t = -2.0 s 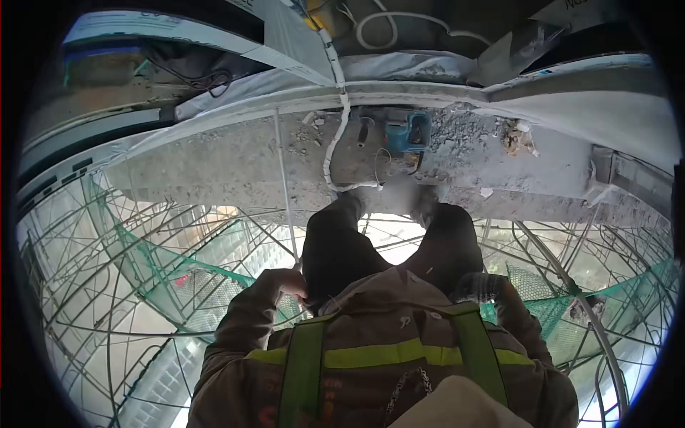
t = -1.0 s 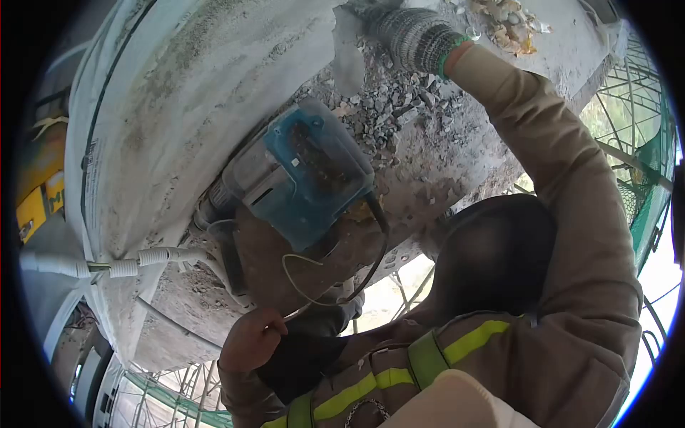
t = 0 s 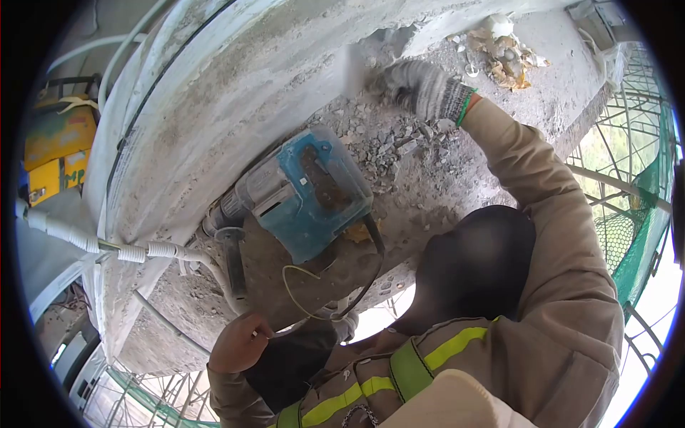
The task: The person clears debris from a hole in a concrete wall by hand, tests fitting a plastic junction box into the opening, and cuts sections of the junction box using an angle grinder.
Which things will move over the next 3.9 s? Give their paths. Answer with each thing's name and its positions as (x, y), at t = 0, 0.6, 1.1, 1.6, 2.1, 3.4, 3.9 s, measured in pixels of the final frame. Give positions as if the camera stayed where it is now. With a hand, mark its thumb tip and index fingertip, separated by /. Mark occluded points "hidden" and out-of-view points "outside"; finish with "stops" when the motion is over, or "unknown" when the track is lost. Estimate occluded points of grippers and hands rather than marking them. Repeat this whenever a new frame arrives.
right hand: (390, 97)/(379, 93) (382, 80)/(374, 74) (387, 90)/(376, 88) (374, 89)/(368, 91) (367, 116)/(357, 112) (384, 76)/(378, 63) (371, 72)/(367, 66)

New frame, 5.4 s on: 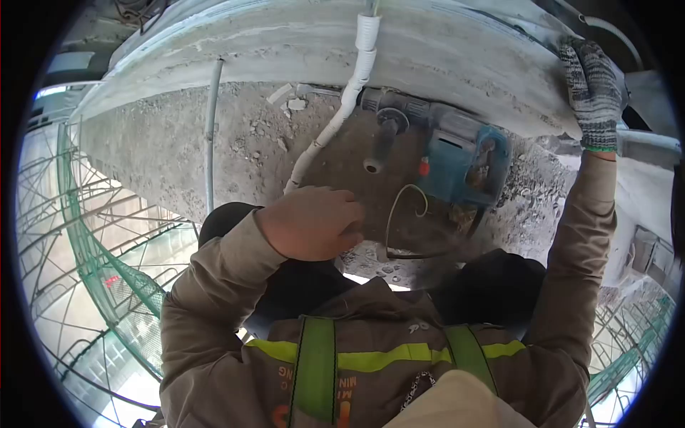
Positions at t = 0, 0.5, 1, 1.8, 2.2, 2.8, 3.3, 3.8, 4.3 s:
crumpled brown paper scrap: (592, 213) (592, 213) (594, 199) hidden hidden hidden hidden hidden hidden
left hand: (356, 240)/(348, 228) (365, 242)/(369, 226) (372, 224)/(369, 211) (360, 245)/(358, 223) (338, 255)/(337, 231) (269, 51)/(268, 45) outside outside outside
right hand: (570, 55)/(566, 33) (646, 207)/(649, 197) (585, 200)/(596, 199) unknown

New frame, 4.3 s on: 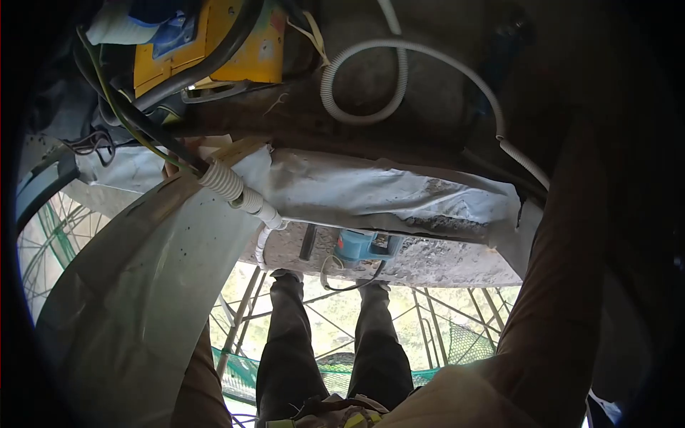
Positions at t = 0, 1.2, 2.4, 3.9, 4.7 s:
white plastic junction box: hidden hidden hidden (539, 64) (436, 250)
left hand: (186, 159)/(178, 150) (188, 162)/(176, 151) (202, 159)/(189, 146) (211, 171)/(198, 157) (154, 148)/(151, 135)
right hand: (556, 76)/(568, 75) (557, 83)/(567, 81) (548, 83)/(557, 81) (540, 59)/(558, 45) (442, 258)/(446, 253)

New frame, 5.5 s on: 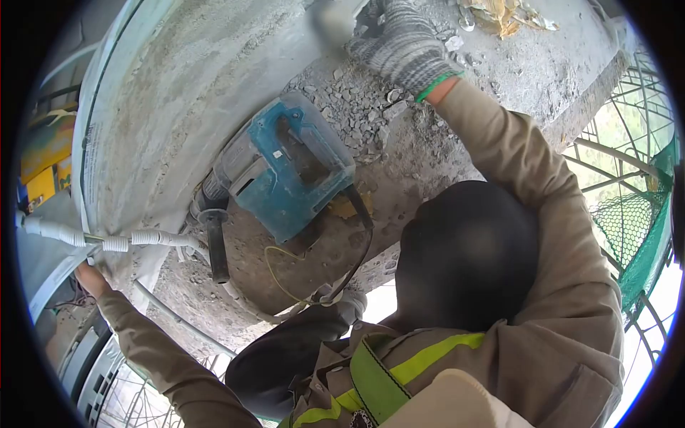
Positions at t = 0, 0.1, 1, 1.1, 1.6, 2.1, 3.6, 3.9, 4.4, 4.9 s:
white plastic junction box: (342, 16) (336, 19) (342, 21) (344, 22) (324, 18) (364, 92) (361, 114) stops
right hand: outside/(362, 3) outside outside outside (357, 17)/outside (387, 43)/(371, 17) (344, 35)/(341, 31) (347, 42)/(340, 39) (375, 52)/(355, 48) (366, 60)/(351, 56)

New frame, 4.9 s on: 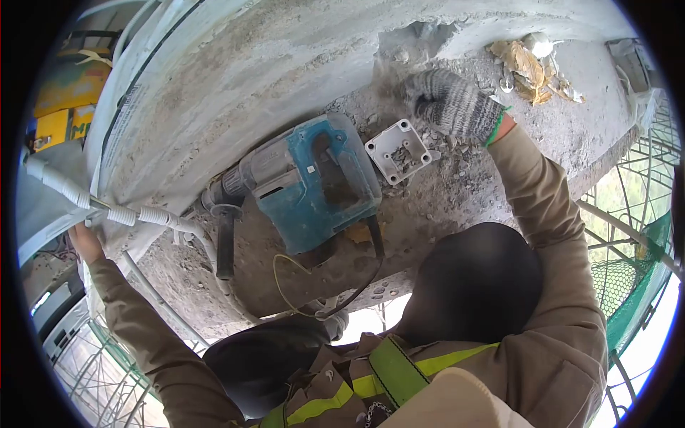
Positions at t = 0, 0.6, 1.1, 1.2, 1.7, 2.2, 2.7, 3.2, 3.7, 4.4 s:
white plastic junction box: (398, 152) (398, 152) (398, 152) (401, 152) (421, 131) (403, 51) (410, 56) (399, 53) (413, 55) (402, 47)
right hand: (412, 101)/(399, 93) (430, 88)/(416, 66) (427, 113)/(432, 88) (408, 130)/(416, 99) (430, 117)/(424, 84) (428, 59)/(428, 29) (419, 66)/(432, 39) (417, 61)/(429, 33) (428, 72)/(434, 49) (437, 61)/(443, 43)

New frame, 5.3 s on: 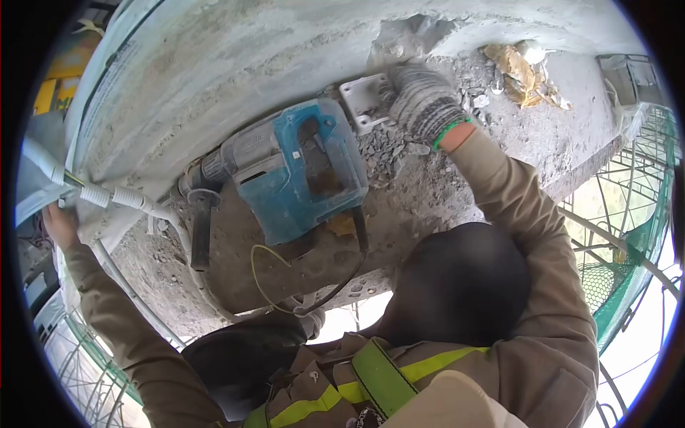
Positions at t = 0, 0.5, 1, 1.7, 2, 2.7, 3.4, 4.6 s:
white plastic junction box: (369, 103) (424, 138) (382, 131) (408, 57) (394, 56) (398, 70) (327, 58) hidden
left hand: (63, 204)/(53, 188) (63, 205)/(55, 189) (64, 203)/(56, 186) (54, 199)/(50, 181) (59, 203)/(49, 190) (202, 332)/(202, 313) (200, 327)/(194, 305) (221, 283)/(220, 277)
right hand: (391, 93)/(394, 76) (419, 114)/(411, 95) (398, 111)/(390, 100) (431, 72)/(434, 66) (416, 83)/(419, 76) (407, 96)/(415, 82) (409, 62)/(382, 69) (387, 99)/(383, 88)

